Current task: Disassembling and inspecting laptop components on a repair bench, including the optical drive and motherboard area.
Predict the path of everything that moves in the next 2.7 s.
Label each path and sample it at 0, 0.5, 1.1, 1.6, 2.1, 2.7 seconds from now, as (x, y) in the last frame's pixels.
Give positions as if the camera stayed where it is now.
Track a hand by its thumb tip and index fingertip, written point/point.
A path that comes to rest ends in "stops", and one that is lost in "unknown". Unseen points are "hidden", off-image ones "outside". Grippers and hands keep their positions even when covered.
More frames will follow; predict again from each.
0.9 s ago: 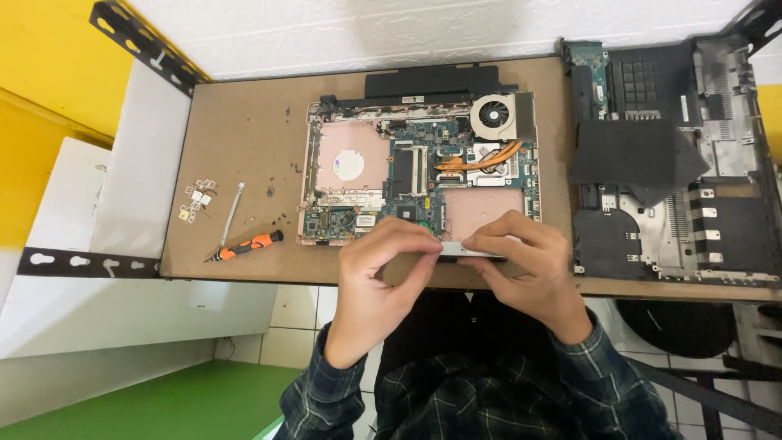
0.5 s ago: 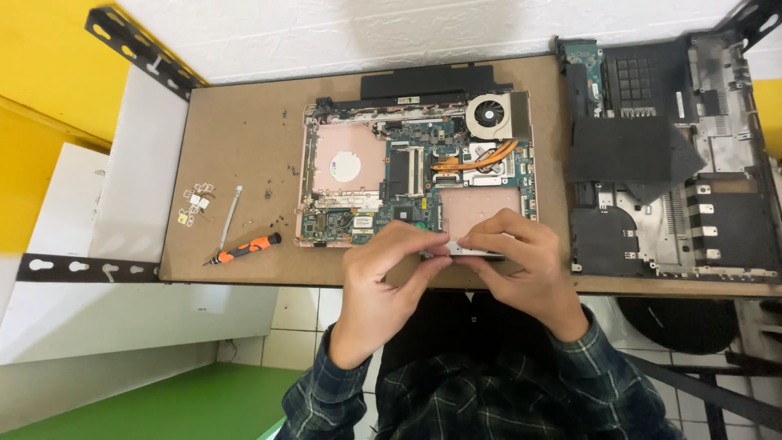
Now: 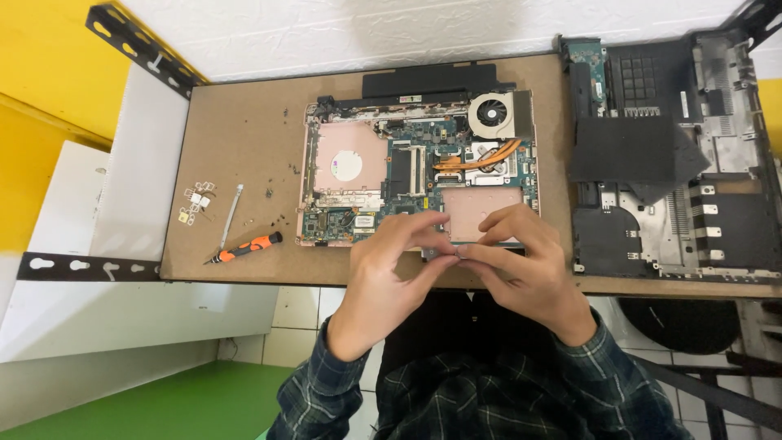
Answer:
narrow silver-white circuit board strip: (477, 249) (480, 248) (484, 247) (486, 246) (494, 249) (497, 248)
left hand: (453, 254)/(450, 216) (449, 255)/(443, 196) (448, 256)/(443, 201) (450, 255)/(450, 217) (460, 244)/(480, 210) (459, 256)/(474, 226)
right hand: (463, 251)/(461, 251) (462, 248)/(463, 254) (465, 250)/(465, 249) (468, 252)/(466, 250) (474, 253)/(477, 251) (479, 249)/(473, 251)

